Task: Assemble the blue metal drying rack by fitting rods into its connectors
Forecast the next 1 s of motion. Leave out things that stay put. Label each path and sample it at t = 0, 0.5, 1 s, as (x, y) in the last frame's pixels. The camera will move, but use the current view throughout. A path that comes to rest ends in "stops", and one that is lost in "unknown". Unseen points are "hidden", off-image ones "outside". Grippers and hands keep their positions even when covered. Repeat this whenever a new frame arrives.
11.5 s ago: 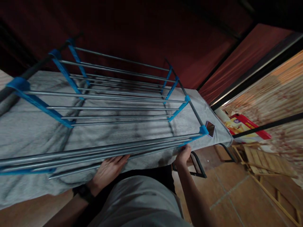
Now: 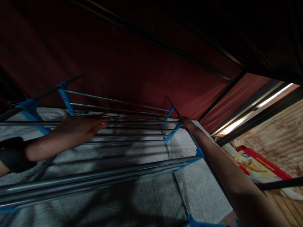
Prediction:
gray metal rod: hidden (104, 127) (110, 127)

